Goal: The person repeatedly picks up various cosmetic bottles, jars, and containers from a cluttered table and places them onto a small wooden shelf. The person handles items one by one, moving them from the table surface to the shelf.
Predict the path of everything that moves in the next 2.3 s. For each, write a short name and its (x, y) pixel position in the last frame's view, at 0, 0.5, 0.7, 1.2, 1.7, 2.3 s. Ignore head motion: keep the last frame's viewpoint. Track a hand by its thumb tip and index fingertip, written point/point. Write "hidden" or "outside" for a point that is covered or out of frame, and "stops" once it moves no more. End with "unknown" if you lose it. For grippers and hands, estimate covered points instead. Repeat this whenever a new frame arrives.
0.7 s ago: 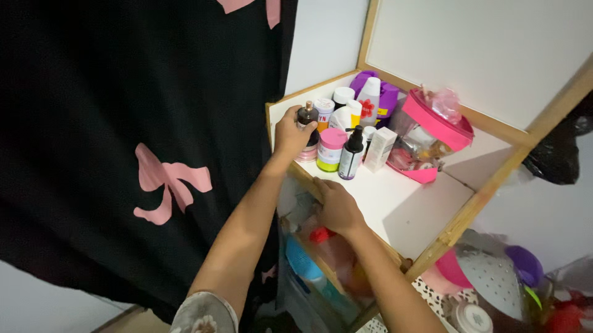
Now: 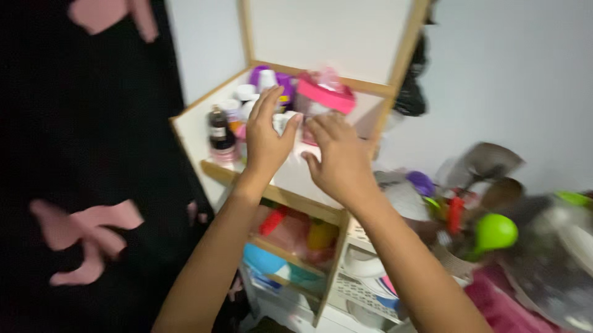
left hand: (298, 116)/(280, 88) outside outside outside outside outside
right hand: (308, 159)/(313, 126) outside outside outside outside outside

